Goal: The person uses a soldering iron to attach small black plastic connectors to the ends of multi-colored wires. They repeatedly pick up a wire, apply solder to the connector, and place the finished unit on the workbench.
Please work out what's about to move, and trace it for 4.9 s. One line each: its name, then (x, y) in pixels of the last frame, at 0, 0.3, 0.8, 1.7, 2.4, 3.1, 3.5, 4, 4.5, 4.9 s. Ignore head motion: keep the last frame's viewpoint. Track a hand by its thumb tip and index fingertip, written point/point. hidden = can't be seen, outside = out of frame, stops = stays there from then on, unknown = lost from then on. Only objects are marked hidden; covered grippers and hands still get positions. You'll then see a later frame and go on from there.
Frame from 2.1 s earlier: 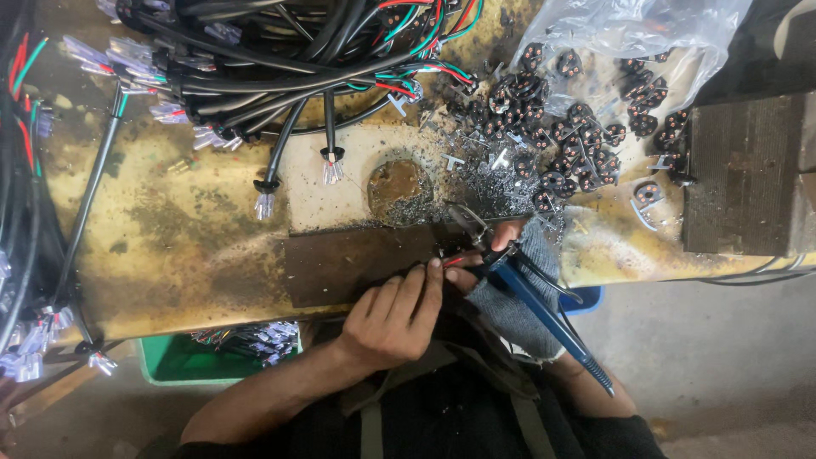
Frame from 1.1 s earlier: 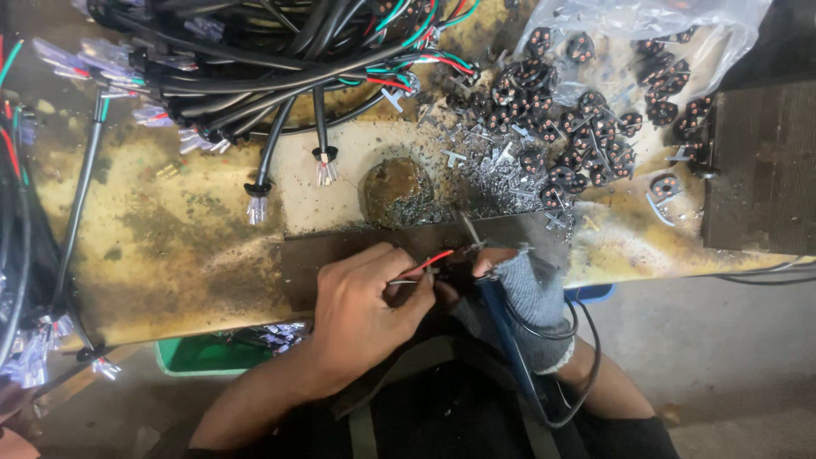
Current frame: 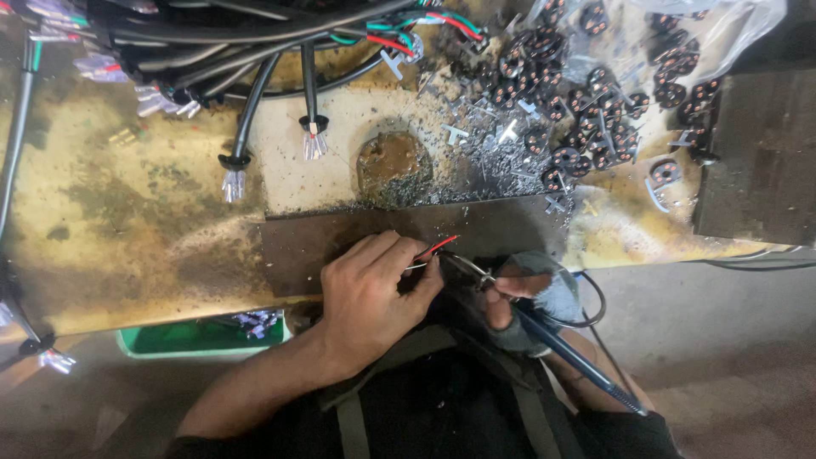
blue soldering iron: (542, 330) (533, 337) (507, 346) (508, 275) (493, 307) (499, 288) (506, 290) (468, 299) (480, 301) (497, 345)
black cable with colored wires: (426, 255) (423, 254) (422, 252) (424, 240) (418, 258) (425, 250) (399, 265) (425, 272) (410, 259) (404, 268)
small black round connector: (441, 258) (438, 256) (436, 254) (439, 242) (434, 235) (435, 241) (414, 269) (422, 250) stops
left hand: (432, 260)/(420, 256) (432, 260)/(421, 255) (431, 257)/(419, 256) (434, 251)/(422, 242) (433, 264)/(429, 244) (426, 262)/(419, 252) (398, 236)/(387, 241) (427, 278)/(426, 267) (411, 266)/(405, 260) (420, 258)/(408, 260)
right hand: (483, 302)/(489, 303) (490, 290)/(491, 291) (484, 306)/(490, 306) (535, 224)/(503, 233) (476, 270)/(473, 266) (435, 253)/(438, 254) (439, 264)/(441, 268) (433, 276)/(452, 270) (438, 289)/(454, 268) (465, 300)/(471, 304)

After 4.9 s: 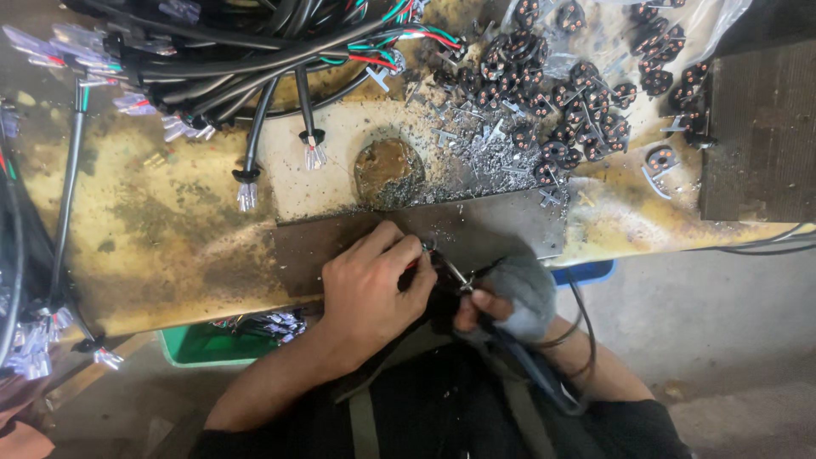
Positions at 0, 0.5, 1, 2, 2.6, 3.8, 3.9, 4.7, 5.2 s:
blue soldering iron: (510, 342) (521, 343) (542, 329) (534, 338) (528, 333) (524, 323) (532, 322) (530, 270) (538, 248)
right hand: (477, 299)/(481, 302) (492, 292)/(491, 298) (499, 279)/(501, 282) (494, 293)/(496, 307) (488, 292)/(488, 301) (491, 289)/(498, 285) (493, 275)/(500, 284) (507, 232)/(516, 212) (512, 212)/(516, 185)

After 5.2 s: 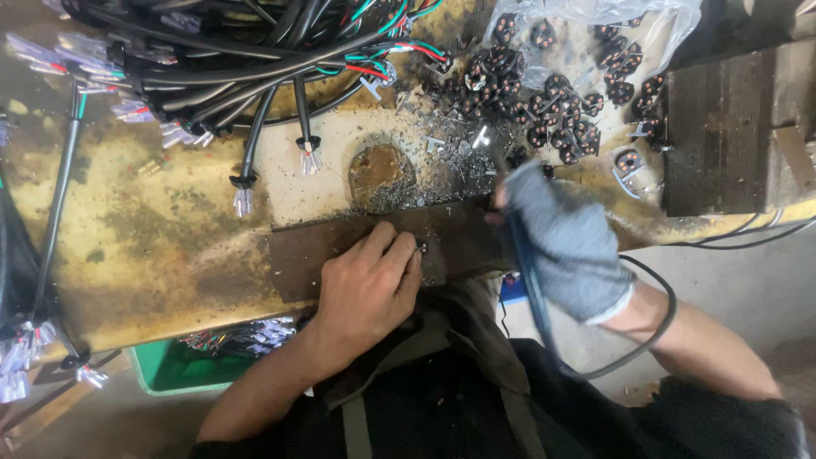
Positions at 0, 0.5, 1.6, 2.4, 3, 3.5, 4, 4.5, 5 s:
blue soldering iron: (523, 249) (488, 283) (490, 273) (504, 271) (501, 283) (488, 290) (493, 283) (489, 309) (493, 291)
black cable with colored wires: hidden hidden hidden (421, 266) (417, 273) (409, 257) (411, 269) (384, 266) (399, 275)
small black round connector: hidden (436, 241) (411, 236) stops
left hand: (414, 258)/(404, 256) (409, 268)/(401, 260) (260, 276)/(264, 262) (416, 283)/(408, 271) (415, 275)/(409, 267) (401, 268)/(402, 249) (426, 281)/(426, 279) (387, 254)/(403, 261) (411, 272)/(401, 265)
right hand: (496, 216)/(500, 190) (431, 256)/(470, 232) (439, 252)/(464, 236) (436, 263)/(471, 239) (432, 266)/(461, 249) (449, 268)/(456, 262) (442, 264)/(468, 243) (449, 276)/(436, 266) (432, 267)/(464, 250)

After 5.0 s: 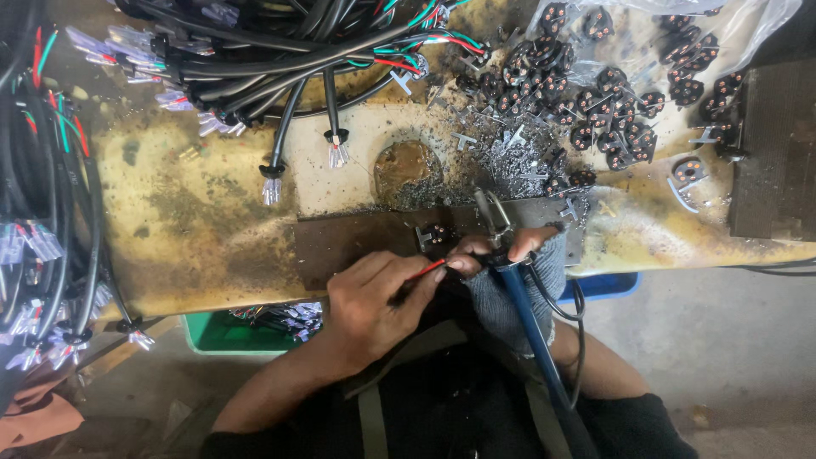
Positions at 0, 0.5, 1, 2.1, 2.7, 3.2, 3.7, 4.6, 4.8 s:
blue soldering iron: (520, 296) (492, 301) (512, 345) (558, 340) (557, 338) (561, 339) (544, 306) (535, 301) (511, 304)
black cable with colored wires: (423, 270) (398, 261) (413, 262) (424, 264) (425, 264) (421, 264) (417, 256) (431, 263) (439, 266)
small black round connector: (433, 235) (444, 250) (434, 257) (428, 252) (428, 251) (430, 251) (435, 248) (426, 255) (418, 242)
left hand: (435, 269)/(424, 261) (422, 262)/(413, 255) (433, 262)/(419, 255) (440, 271)/(424, 259) (437, 269)/(426, 259) (435, 266)/(426, 256) (433, 260)/(422, 252) (432, 269)/(423, 260) (437, 269)/(433, 247)
right hand: (459, 264)/(494, 250) (455, 279)/(463, 264) (477, 294)/(482, 290) (515, 291)/(513, 302) (507, 295)/(513, 298) (510, 297)/(512, 305) (477, 280)/(503, 252) (468, 270)/(467, 264) (464, 266)/(467, 265)

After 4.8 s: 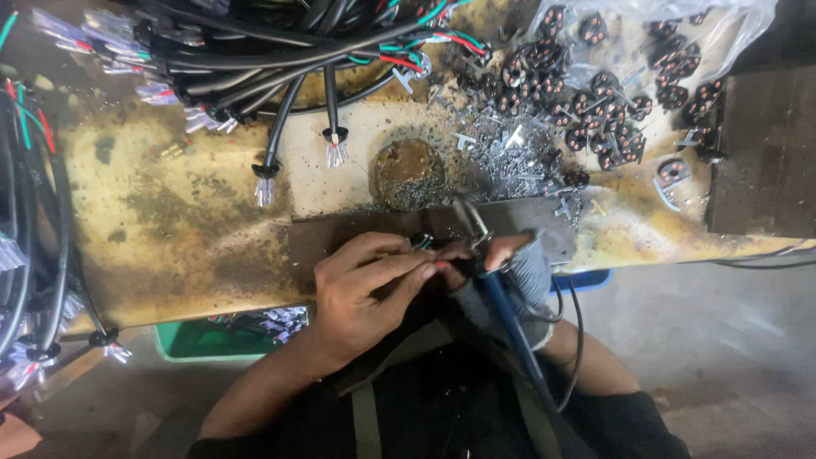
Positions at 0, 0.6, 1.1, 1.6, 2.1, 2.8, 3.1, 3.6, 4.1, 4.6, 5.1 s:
blue soldering iron: (500, 301) (505, 285) (505, 297) (479, 303) (484, 305) (510, 347) (532, 329) (528, 346) (535, 333) (536, 332) (563, 278)
black cable with colored wires: (431, 265) (433, 256) (397, 265) (432, 260) (417, 265) (416, 269) (419, 269) (417, 267) stops
small black round connector: (423, 244) (432, 246) (426, 279) (439, 250) (431, 250) stops
left hand: (432, 269)/(429, 247) (431, 261)/(425, 250) (418, 252)/(406, 255) (433, 266)/(432, 259) (422, 271)/(411, 267) (431, 262)/(414, 268) stops
right hand: (453, 264)/(456, 263) (444, 253)/(464, 252) (438, 276)/(443, 274) (449, 291)/(464, 271) (463, 273)/(462, 269) (479, 298)/(484, 301) (490, 278)/(495, 282) (484, 294)/(488, 300) (490, 290)/(490, 300) (489, 294)/(489, 305) (501, 251)/(514, 235)

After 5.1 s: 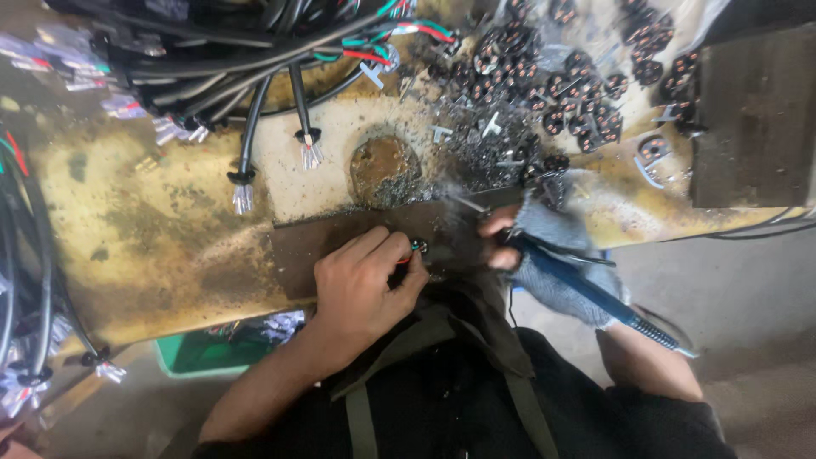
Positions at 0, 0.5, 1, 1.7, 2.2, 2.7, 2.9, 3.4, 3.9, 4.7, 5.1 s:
blue soldering iron: (555, 264) (556, 224) (554, 234) (481, 274) (503, 276) (490, 278) (490, 269) (480, 266) (482, 261) (529, 261) (524, 266)
black cable with colored wires: (404, 259) (412, 257) (412, 256) (413, 252) (420, 262) (400, 250) (323, 206) hidden hidden hidden hidden
small black round connector: (418, 246) (423, 244) (424, 243) (424, 240) (426, 238) (427, 235) (395, 194) hidden hidden hidden hidden
small black round connector: hidden hidden hidden hidden (448, 228) (450, 229) (441, 222) (428, 221) stops
black cable with colored wires: hidden hidden hidden hidden hidden hidden hidden hidden hidden (450, 261) (423, 276)
pile of black cables: (247, 51) (247, 51) (247, 51) (247, 51) (247, 51) (247, 51) (247, 51) (247, 51) (236, 18) outside outside
left hand: (417, 255)/(403, 259) (422, 255)/(406, 262) (425, 253)/(408, 260) (422, 259)/(407, 255) (428, 249)/(414, 257) (413, 251)/(384, 236) (325, 222)/(319, 198) (310, 157)/outside unknown
right hand: (491, 242)/(503, 225) (522, 167)/(565, 161) (528, 201)/(542, 200) (465, 246)/(456, 227) (448, 238)/(489, 213) (442, 238)/(472, 228) (438, 240)/(470, 223) (421, 238)/(457, 221) (430, 228)/(468, 217) (468, 241)/(505, 218) (457, 243)/(500, 217)

